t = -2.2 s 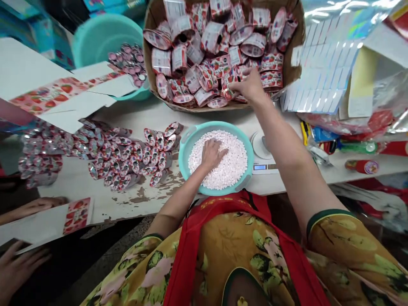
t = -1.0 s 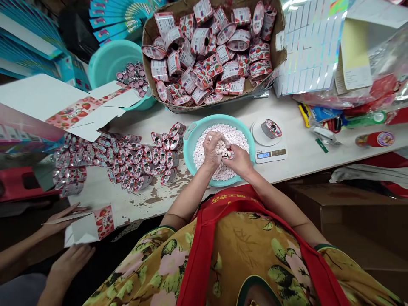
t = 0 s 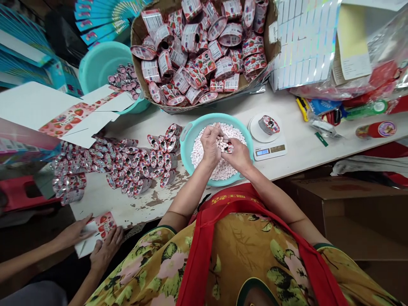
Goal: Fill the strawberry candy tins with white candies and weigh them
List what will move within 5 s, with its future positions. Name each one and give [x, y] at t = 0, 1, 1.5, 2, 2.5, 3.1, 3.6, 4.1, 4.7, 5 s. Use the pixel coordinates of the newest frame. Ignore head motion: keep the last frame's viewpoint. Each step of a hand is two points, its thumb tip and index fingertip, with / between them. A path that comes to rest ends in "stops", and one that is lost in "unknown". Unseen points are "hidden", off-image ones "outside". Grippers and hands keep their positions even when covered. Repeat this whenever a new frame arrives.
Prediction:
oval strawberry candy tin: [268, 125] [268, 125] [268, 125] [268, 125] [268, 125] [268, 125] [268, 125] [272, 127] [237, 109] [169, 166]
oval strawberry candy tin: [226, 147] [227, 145] [284, 156] [303, 159] [306, 162] [306, 164] [306, 162] [302, 160] [285, 132] [272, 120]
left hand: [217, 121]/[216, 133] [199, 111]/[206, 124] [259, 127]/[251, 132] [278, 130]/[273, 122] [268, 104]/[259, 114] [265, 119]/[262, 119] [272, 124]/[268, 124] [277, 121]/[271, 123] [235, 118]/[229, 117] [171, 167]/[166, 171]
right hand: [223, 151]/[223, 143] [223, 152]/[225, 142] [276, 158]/[281, 150] [297, 159]/[302, 154] [301, 161]/[309, 157] [302, 163]/[309, 159] [301, 161]/[308, 157] [298, 159]/[304, 156] [280, 133]/[289, 127] [268, 115]/[281, 105]

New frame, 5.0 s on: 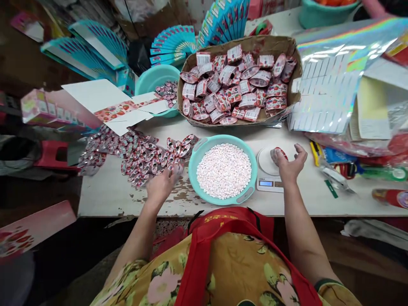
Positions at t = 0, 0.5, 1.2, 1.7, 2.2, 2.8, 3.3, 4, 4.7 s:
oval strawberry candy tin: [175, 170] [179, 160] hidden hidden hidden hidden hidden hidden hidden
oval strawberry candy tin: hidden [248, 100] [257, 139] [227, 173] [229, 172] [233, 170] [236, 169] [233, 180] [285, 198]
left hand: [176, 171]/[171, 174] [198, 168]/[199, 166] [230, 164]/[228, 165] [216, 154]/[216, 158] [222, 149]/[220, 155] [229, 146]/[226, 154] [240, 150]/[234, 156] [219, 148]/[218, 155] [274, 157]/[268, 157]
right hand: [276, 150]/[290, 145] [249, 97]/[255, 96] [257, 135]/[262, 126] [222, 179]/[223, 170] [224, 176]/[226, 168] [227, 174]/[229, 166] [228, 173]/[231, 167] [228, 184]/[230, 173] [278, 199]/[284, 191]

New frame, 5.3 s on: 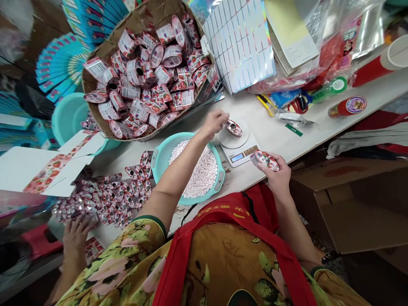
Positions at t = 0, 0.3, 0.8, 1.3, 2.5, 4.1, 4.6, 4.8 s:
oval strawberry candy tin: [233, 128] [233, 128] [233, 128] [211, 123] hidden hidden hidden hidden
oval strawberry candy tin: [266, 161] [276, 163] [276, 164] [247, 138] [225, 130] stops
oval strawberry candy tin: hidden hidden hidden hidden [175, 77] [191, 171] [194, 167] [196, 166]
left hand: [230, 115]/[224, 119] [225, 124]/[223, 125] [227, 120]/[225, 123] [208, 130]/[205, 130] [214, 163]/[210, 152] [170, 151]/[176, 158] [161, 153]/[170, 161] [166, 150]/[172, 158]
right hand: [258, 164]/[265, 154] [269, 165]/[278, 156] [269, 166]/[277, 157] [241, 142]/[248, 132] [172, 80]/[183, 80] [184, 183]/[186, 169] [189, 174]/[187, 165] [192, 172]/[189, 164]

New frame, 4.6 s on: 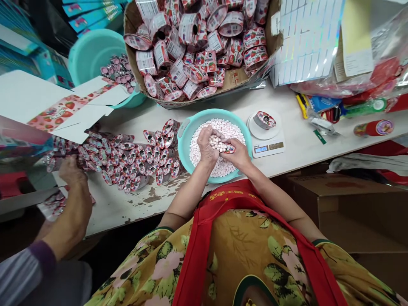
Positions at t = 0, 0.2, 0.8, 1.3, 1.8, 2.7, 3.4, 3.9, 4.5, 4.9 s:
oval strawberry candy tin: [265, 120] [265, 120] [265, 120] [265, 120] [265, 120] [266, 115] [177, 177] hidden hidden hidden
oval strawberry candy tin: [226, 148] [227, 147] [226, 143] [226, 142] [228, 145] [282, 138] [270, 124] [270, 124] [237, 138] [234, 133]
left hand: [211, 124]/[213, 134] [214, 122]/[214, 132] [217, 116]/[216, 129] [216, 112]/[218, 127] [209, 110]/[216, 126] [260, 119]/[260, 120] [181, 180]/[180, 184] unknown
right hand: [221, 153]/[220, 144] [222, 152]/[221, 144] [223, 148]/[223, 140] [223, 147]/[223, 138] [224, 151]/[224, 141] [276, 140]/[281, 133] [292, 133]/[295, 130] [272, 132]/[285, 122] [234, 142]/[232, 132] [231, 137]/[229, 128]

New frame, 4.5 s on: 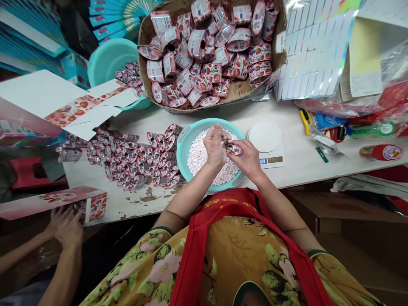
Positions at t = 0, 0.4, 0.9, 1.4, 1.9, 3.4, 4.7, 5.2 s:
oval strawberry candy tin: [233, 149] [231, 144] [275, 134] [271, 135] stops
oval strawberry candy tin: hidden hidden [193, 82] [222, 125] [240, 170] [219, 158] [232, 173] [269, 184]
left hand: [217, 121]/[222, 137] [216, 115]/[223, 129] [202, 91]/[204, 86] [209, 125]/[205, 124] [232, 154]/[229, 152] [212, 136]/[212, 144] [225, 157]/[224, 156] [214, 143]/[213, 146]
right hand: [230, 153]/[229, 143] [227, 148]/[226, 138] [268, 135]/[276, 132] [240, 153]/[251, 134] [232, 177]/[238, 164] [217, 163]/[219, 155] [224, 178]/[227, 166] [259, 186]/[265, 175]

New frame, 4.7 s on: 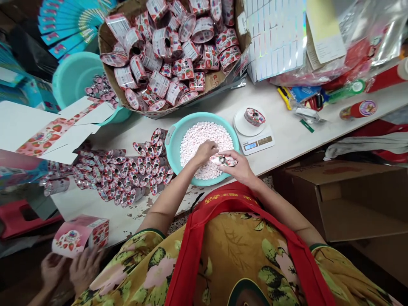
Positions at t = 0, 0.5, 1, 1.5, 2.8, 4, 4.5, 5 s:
oval strawberry candy tin: [254, 116] [254, 116] [256, 118] [257, 119] [136, 127] hidden hidden hidden
oval strawberry candy tin: [224, 160] [262, 161] [280, 157] [286, 158] [258, 117] [254, 115] stops
large bunch of filled strawberry tins: [154, 173] [154, 173] [154, 173] [154, 173] [154, 173] [159, 176] [137, 177] [125, 190]
left hand: [217, 149]/[215, 148] [202, 138]/[202, 141] [247, 121]/[251, 121] [252, 114]/[258, 111] [134, 133]/[136, 132] [180, 176]/[163, 185] [159, 181]/[143, 191] [139, 190]/[125, 204]
right hand: [219, 167]/[219, 155] [254, 166]/[258, 155] [273, 159]/[278, 151] [280, 159]/[285, 152] [252, 120]/[259, 112] unknown

